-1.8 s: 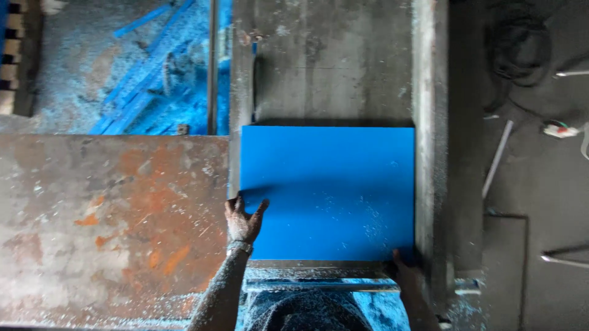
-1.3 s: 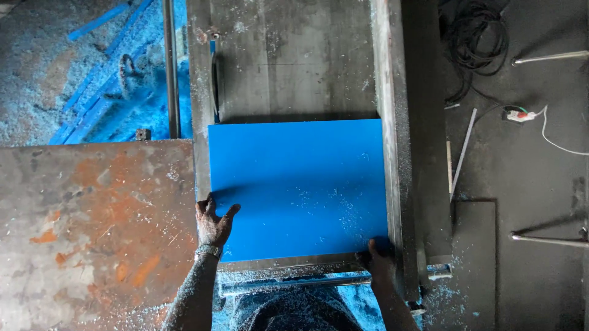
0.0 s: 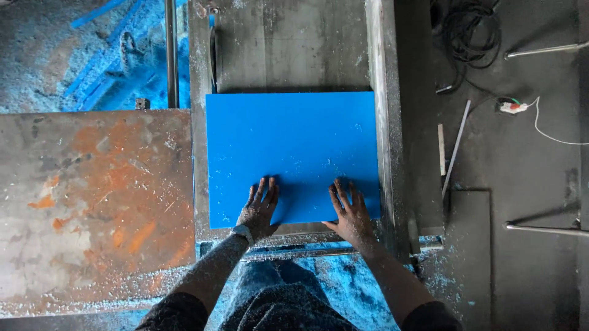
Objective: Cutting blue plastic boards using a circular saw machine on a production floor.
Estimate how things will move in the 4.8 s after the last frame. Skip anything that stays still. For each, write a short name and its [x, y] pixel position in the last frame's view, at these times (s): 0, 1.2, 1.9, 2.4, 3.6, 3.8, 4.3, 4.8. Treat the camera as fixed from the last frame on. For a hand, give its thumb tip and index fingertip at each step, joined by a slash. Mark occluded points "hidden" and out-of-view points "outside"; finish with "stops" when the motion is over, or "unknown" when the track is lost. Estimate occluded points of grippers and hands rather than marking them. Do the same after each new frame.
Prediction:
blue plastic board: [293, 159] [295, 152] [293, 143] [293, 138] [291, 106] [290, 99] [289, 80] [286, 46]
left hand: [280, 226]/[276, 188] [281, 223]/[277, 184] [279, 215]/[276, 175] [279, 210]/[276, 172] [273, 183]/[273, 142] [272, 174]/[273, 136] [270, 144]/[273, 118] [279, 136]/[273, 88]
right hand: [323, 225]/[331, 189] [325, 221]/[332, 184] [323, 214]/[331, 176] [324, 209]/[331, 171] [321, 183]/[329, 143] [321, 178]/[329, 138] [321, 158]/[328, 117] [322, 132]/[331, 89]

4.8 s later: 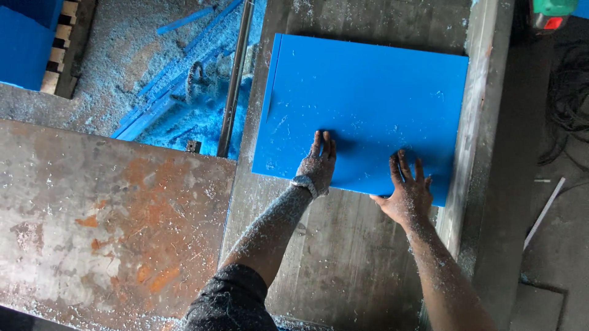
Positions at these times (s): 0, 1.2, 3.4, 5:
blue plastic board: [360, 118] [352, 31] [210, 23] hidden
long blue plastic board: hidden hidden outside [6, 178]
left hand: [325, 190]/[330, 141] [328, 84]/[327, 57] outside outside
right hand: [372, 197]/[393, 156] [380, 206]/[397, 188] [228, 279]/[237, 265] [243, 244]/[259, 234]

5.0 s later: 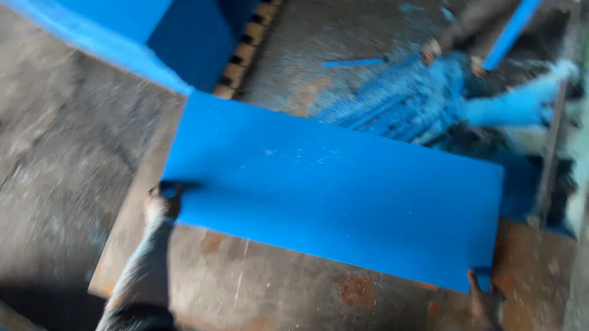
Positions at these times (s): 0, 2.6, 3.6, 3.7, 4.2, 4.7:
long blue plastic board: [339, 191] outside [565, 312] [577, 322] [562, 320] outside
right hand: [468, 281]/[467, 272] outside outside outside outside outside

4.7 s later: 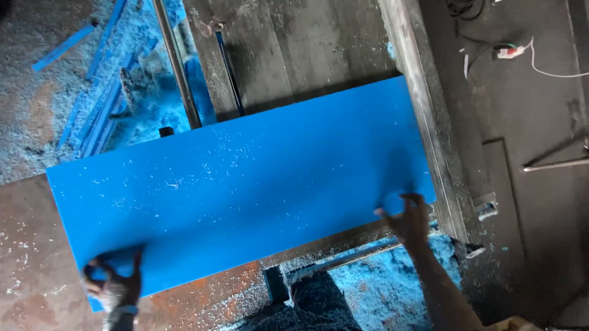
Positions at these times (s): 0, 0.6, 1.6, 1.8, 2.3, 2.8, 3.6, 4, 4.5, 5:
long blue plastic board: [247, 190] [256, 178] [233, 176] [239, 171] [244, 163] [240, 152] [224, 141] [216, 135] [228, 124] [135, 141]
left hand: [141, 260]/[97, 261] [212, 263]/[188, 229] [195, 258]/[173, 223] [195, 257]/[174, 221] [199, 252]/[172, 217] [196, 243]/[169, 207] [184, 232]/[159, 195] [182, 229]/[152, 191] [186, 222]/[157, 184] [185, 207]/[155, 169]
right hand: [378, 212]/[403, 194] [369, 215]/[365, 175] [354, 207]/[355, 171] [355, 206]/[355, 168] [359, 200]/[356, 160] [358, 190]/[355, 150] [351, 173]/[349, 130] [350, 165]/[346, 122] [352, 160]/[347, 115] [349, 143]/[343, 97]

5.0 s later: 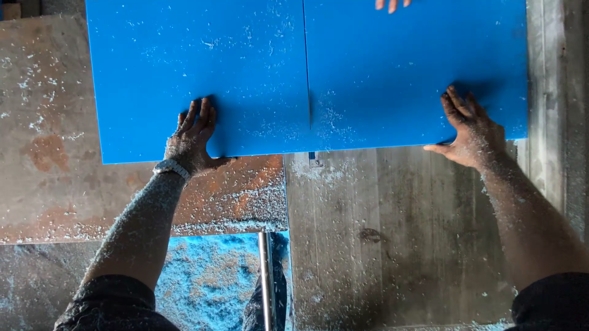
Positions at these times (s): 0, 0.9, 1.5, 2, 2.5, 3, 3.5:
long blue plastic board: [202, 74] [191, 42] [203, 87] [204, 148] [204, 186] [214, 214] [300, 211]
left hand: [229, 160]/[213, 110] [225, 120]/[203, 74] [228, 169]/[208, 131] [229, 230]/[212, 190] [215, 249]/[207, 223] [143, 217]/[126, 219] [226, 221]/[202, 215]
right hand: [428, 149]/[444, 94] [457, 118]/[469, 99] [429, 213]/[457, 194] [371, 231]/[382, 221] [298, 252]/[313, 241] [309, 288]/[324, 276] [382, 291]/[400, 275]

